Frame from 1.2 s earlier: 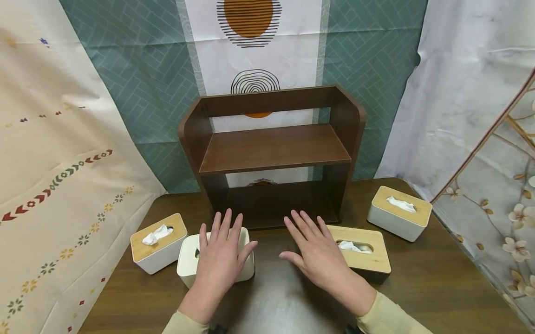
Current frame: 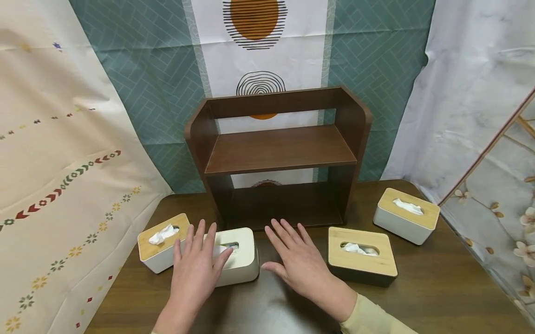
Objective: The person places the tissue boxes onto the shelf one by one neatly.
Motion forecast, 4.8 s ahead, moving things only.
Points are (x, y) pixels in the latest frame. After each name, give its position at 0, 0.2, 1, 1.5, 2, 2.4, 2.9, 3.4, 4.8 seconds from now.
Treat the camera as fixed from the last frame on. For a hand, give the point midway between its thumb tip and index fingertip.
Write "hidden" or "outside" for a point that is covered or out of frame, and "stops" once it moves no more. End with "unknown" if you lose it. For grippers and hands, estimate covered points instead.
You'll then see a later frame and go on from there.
cream tissue box: (223, 256) (223, 256) (223, 256) (223, 256) (223, 256) (220, 257) (220, 256) (220, 257) (247, 239)
right hand: (262, 247) (258, 250) (245, 259) (244, 263) (242, 265) (242, 265) (240, 263) (245, 258) (271, 243)

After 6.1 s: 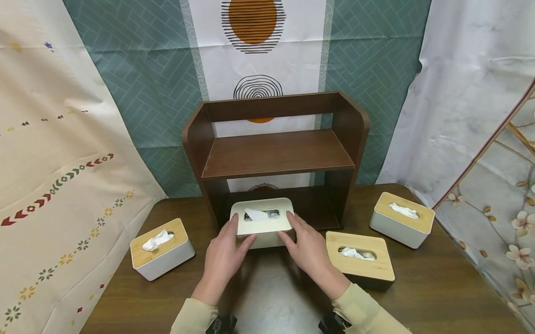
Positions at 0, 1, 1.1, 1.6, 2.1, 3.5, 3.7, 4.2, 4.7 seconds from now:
cream tissue box: (262, 222) (261, 212) (260, 212) (258, 211) (258, 210) (255, 210) stops
left hand: (242, 226) (242, 214) (241, 214) (241, 213) (238, 215) (230, 228) stops
right hand: (281, 224) (278, 214) (277, 214) (275, 212) (277, 211) (276, 222) stops

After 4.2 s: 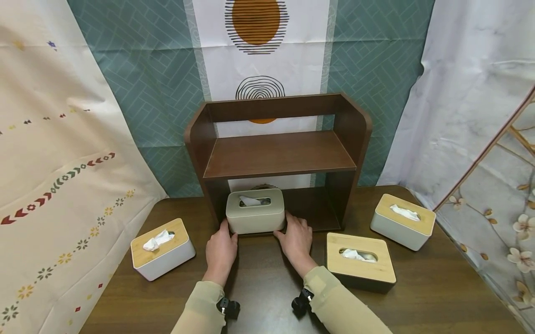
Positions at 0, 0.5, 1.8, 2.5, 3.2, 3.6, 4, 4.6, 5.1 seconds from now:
left hand: (229, 228) (229, 228) (247, 228) (278, 237) (305, 243) (319, 250) (326, 255) (333, 261) (335, 264)
right hand: (276, 222) (276, 223) (290, 230) (309, 242) (339, 246) (354, 250) (367, 254) (380, 262) (379, 267)

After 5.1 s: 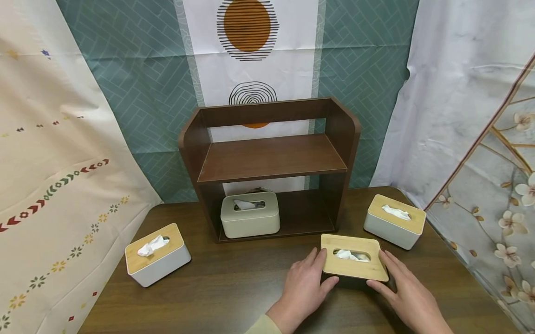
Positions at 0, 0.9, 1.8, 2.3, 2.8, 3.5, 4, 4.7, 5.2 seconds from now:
black tissue box with wooden lid: (353, 261) (352, 261) (346, 257) (338, 253) (327, 249) (317, 242) (312, 236) (310, 231) (310, 228)
left hand: (329, 265) (329, 264) (323, 262) (315, 257) (306, 253) (298, 247) (293, 242) (292, 235) (291, 233)
right hand: (372, 266) (372, 266) (366, 263) (356, 257) (346, 253) (336, 244) (330, 238) (327, 231) (326, 229)

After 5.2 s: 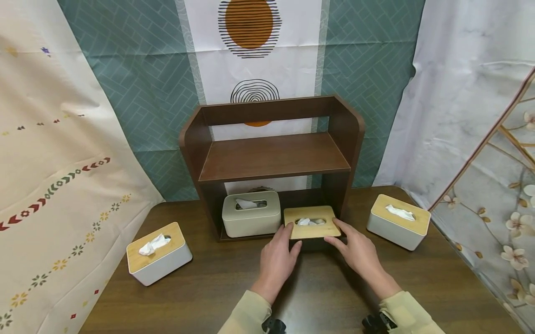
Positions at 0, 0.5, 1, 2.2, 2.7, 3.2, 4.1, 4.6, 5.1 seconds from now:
black tissue box with wooden lid: (312, 228) (311, 227) (311, 225) (308, 217) (308, 215) stops
left hand: (293, 233) (289, 233) (286, 234) (283, 238) (283, 240) (283, 238) (282, 239) (287, 242) (309, 239)
right hand: (329, 229) (331, 229) (333, 234) (332, 235) (332, 233) (332, 232) (332, 232) (337, 237) (355, 241)

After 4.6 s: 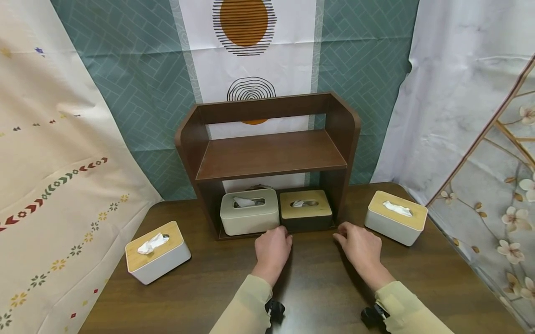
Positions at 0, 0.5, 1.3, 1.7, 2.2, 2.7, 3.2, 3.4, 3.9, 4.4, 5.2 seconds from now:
left hand: (285, 240) (307, 236) (348, 229) (367, 224) (376, 216) (378, 217) (379, 219) (378, 220) (376, 224) stops
right hand: (335, 234) (352, 238) (383, 236) (397, 236) (401, 234) (402, 234) (401, 234) (400, 234) (399, 239) (397, 246) (404, 244)

